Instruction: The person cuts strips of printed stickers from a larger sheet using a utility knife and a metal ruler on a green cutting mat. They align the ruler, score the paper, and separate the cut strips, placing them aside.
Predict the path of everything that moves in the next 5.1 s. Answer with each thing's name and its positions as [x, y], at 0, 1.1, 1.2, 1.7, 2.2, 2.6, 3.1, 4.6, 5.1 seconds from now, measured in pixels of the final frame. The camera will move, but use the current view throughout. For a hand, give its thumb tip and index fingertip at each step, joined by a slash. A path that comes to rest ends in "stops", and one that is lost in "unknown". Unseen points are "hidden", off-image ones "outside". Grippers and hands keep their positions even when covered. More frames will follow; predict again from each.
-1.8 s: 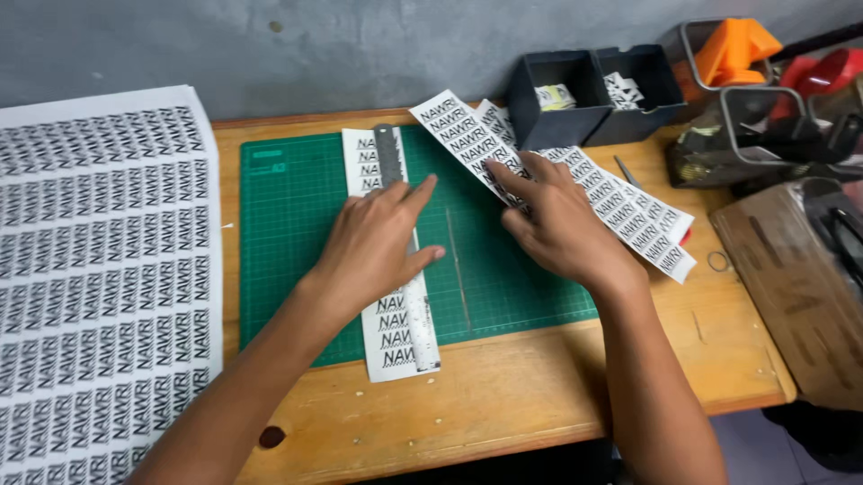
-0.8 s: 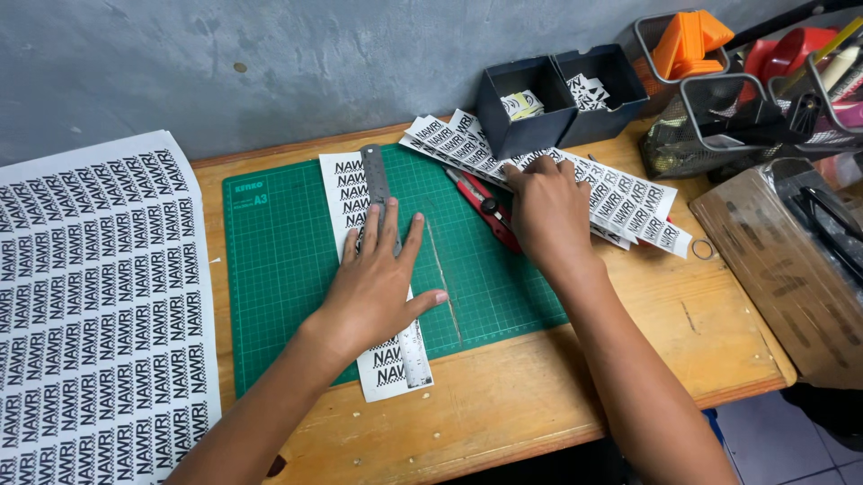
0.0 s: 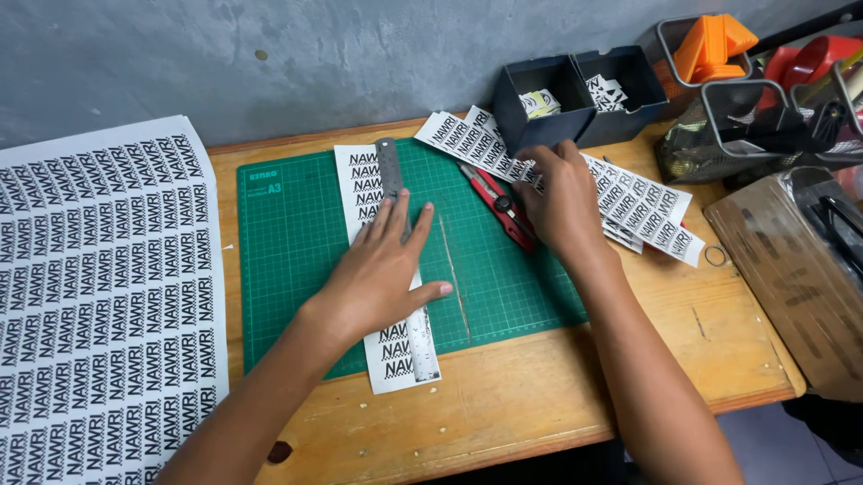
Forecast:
red utility knife: [500, 207] [475, 192] [470, 198] [452, 223] [449, 228] [454, 223] [455, 215] [440, 236] [434, 239]
NAWRI sticker strip with blank margin: [386, 267] [421, 258] [421, 259] [417, 257] [417, 257] [416, 257] [414, 256] [410, 270] [408, 274]
left hand: [447, 288]/[426, 210] [440, 297]/[398, 201] [435, 300]/[395, 203] [430, 298]/[394, 205] [423, 298]/[391, 211] [424, 297]/[390, 211] [421, 301]/[387, 213] [424, 313]/[387, 173] [419, 313]/[393, 179]
right hand: [518, 186]/[519, 160] [473, 214]/[485, 187] [460, 219]/[478, 191] [438, 238]/[460, 224] [441, 252]/[454, 231] [446, 249]/[459, 230] [448, 244]/[460, 224] [431, 277]/[445, 246] [425, 284]/[442, 244]

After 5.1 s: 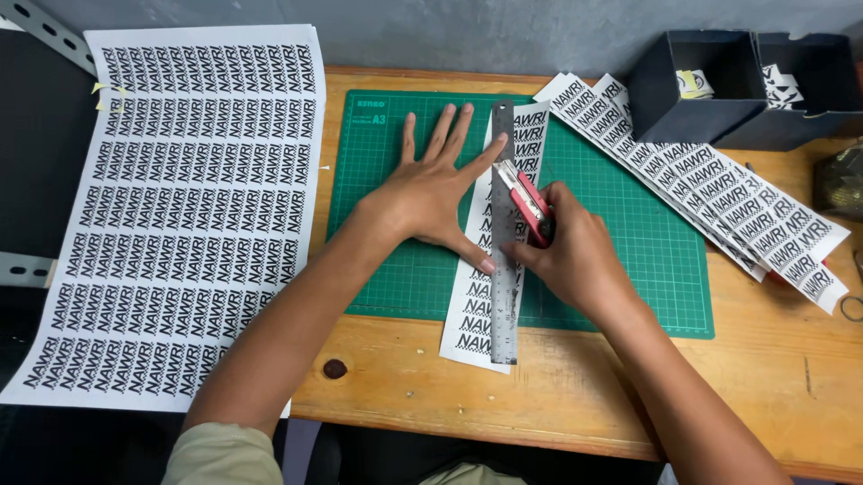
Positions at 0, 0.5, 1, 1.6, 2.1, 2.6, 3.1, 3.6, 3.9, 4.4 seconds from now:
metal ruler: [504, 230] [506, 220] [562, 204] [582, 179] [587, 183] [533, 221] [530, 214] [520, 210] [512, 191] [514, 202]
red utility knife: [530, 207] [514, 215] [593, 185] [640, 163] [636, 166] [555, 208] [548, 200] [545, 201] [552, 193] [558, 188]
NAWRI sticker strip with blank margin: [495, 237] [496, 213] [489, 211] [490, 232] [544, 244] [525, 249] [522, 234] stops
left hand: [498, 279]/[503, 134] [494, 251]/[512, 142] [475, 247]/[489, 149] [513, 234]/[506, 203] [564, 273]/[560, 248] [513, 258]/[505, 183] [522, 240]/[506, 139] [518, 242]/[490, 140] [523, 240]/[480, 129] [518, 233]/[484, 137]
right hand: [507, 252]/[536, 216] [485, 275]/[523, 220] [576, 229]/[597, 192] [591, 202]/[627, 186] [595, 205]/[629, 192] [547, 241]/[561, 221] [542, 232]/[553, 211] [537, 234]/[551, 202] [541, 225]/[563, 195] [545, 219]/[571, 191]

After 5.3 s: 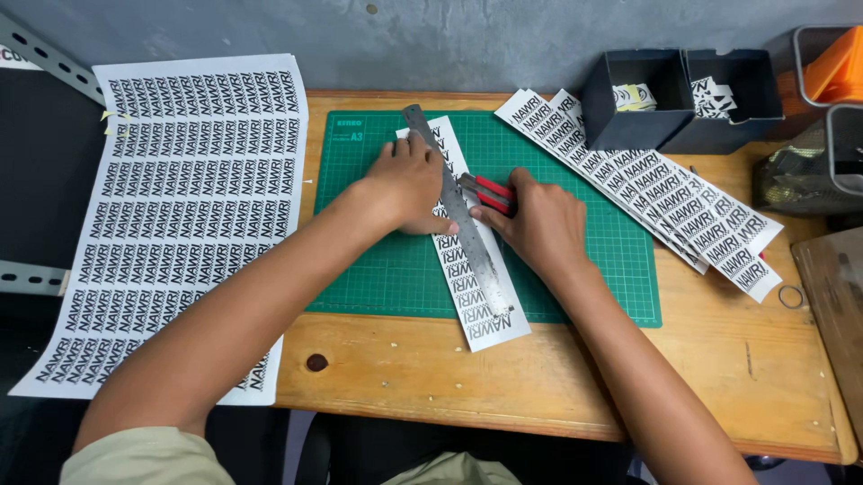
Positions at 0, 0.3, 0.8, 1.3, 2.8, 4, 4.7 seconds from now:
metal ruler: [458, 212] [453, 212] [432, 209] [417, 211] [420, 205] [422, 217] [424, 224]
red utility knife: [498, 199] [484, 190] [464, 200] [452, 200] [453, 205] [452, 216] [452, 218]
NAWRI sticker strip with blank margin: [461, 234] [453, 226] [402, 193] [392, 182] [385, 181] [382, 192] [377, 178]
left hand: [462, 236]/[430, 152] [466, 241]/[421, 152] [448, 248]/[400, 151] [425, 248]/[386, 153] [434, 239]/[386, 155] [429, 248]/[394, 167] [438, 254]/[391, 159]
right hand: [480, 216]/[510, 195] [472, 209]/[497, 186] [452, 218]/[440, 176] [442, 219]/[424, 172] [447, 217]/[420, 180] [434, 232]/[424, 195] [433, 246]/[422, 198]

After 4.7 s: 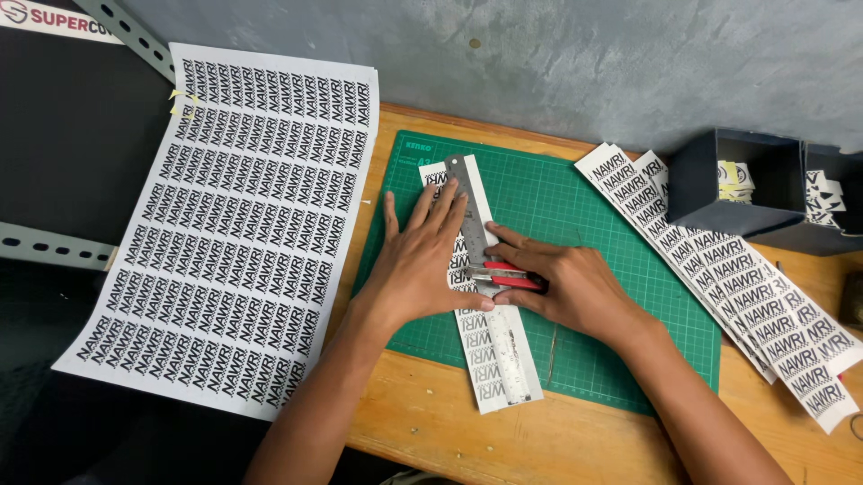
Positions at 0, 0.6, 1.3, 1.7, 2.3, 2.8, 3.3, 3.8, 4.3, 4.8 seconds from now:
metal ruler: [485, 278] [481, 257] stops
red utility knife: [516, 278] [510, 258] stops
left hand: [495, 313]/[461, 200] [494, 291]/[459, 177] [492, 288]/[462, 190] [494, 286]/[462, 191] [498, 302]/[463, 191] stops
right hand: [492, 304]/[487, 249] [489, 277]/[478, 227] [492, 285]/[484, 235] stops

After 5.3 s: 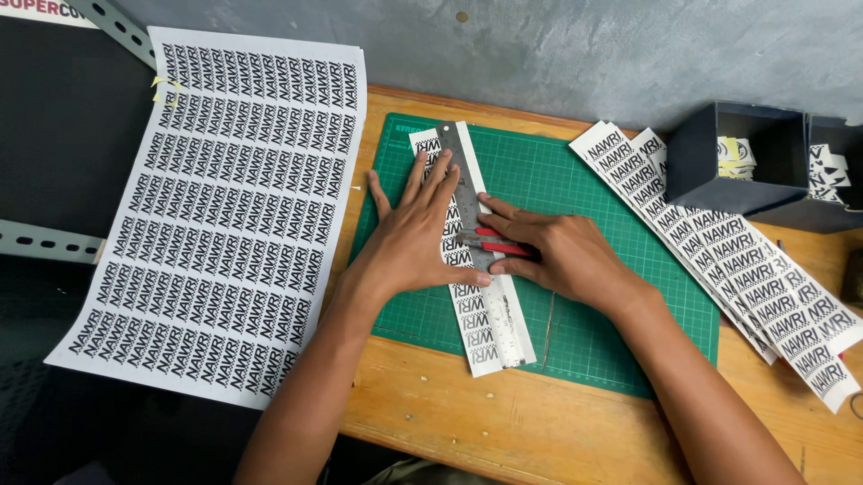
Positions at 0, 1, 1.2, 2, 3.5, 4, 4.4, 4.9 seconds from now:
red utility knife: [507, 244] [507, 244] [506, 244] [508, 245] [508, 244] [495, 138] [486, 141] [487, 141]
right hand: [488, 273]/[478, 218] [487, 274]/[479, 219] [488, 273]/[479, 220] [486, 273]/[476, 220] [486, 272]/[483, 217] [482, 161]/[493, 151] stops

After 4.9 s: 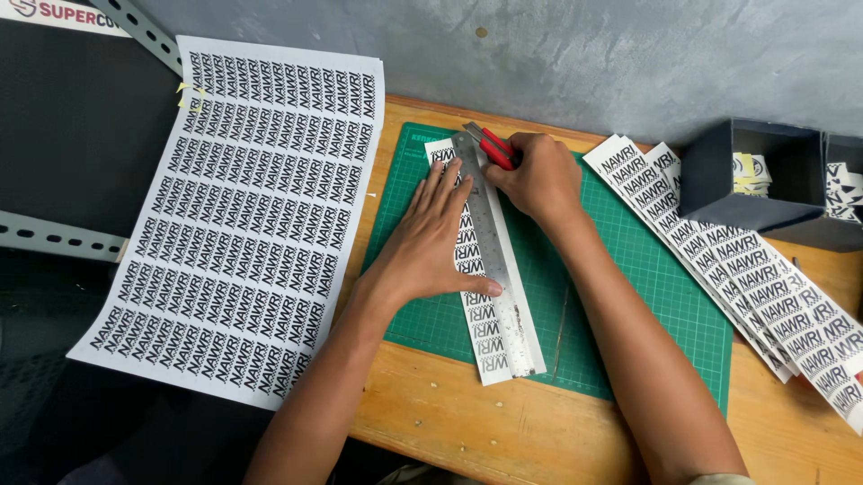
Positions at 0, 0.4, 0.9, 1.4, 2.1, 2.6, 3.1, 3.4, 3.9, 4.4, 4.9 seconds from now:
red utility knife: [502, 152] [502, 152] [518, 191] [558, 243] [543, 231] [524, 188] stops
right hand: [491, 170]/[506, 164] [488, 171]/[507, 163] [514, 220]/[522, 203] [534, 255]/[538, 240] [540, 250]/[523, 230] [512, 218]/[517, 175] [507, 232]/[514, 171] stops

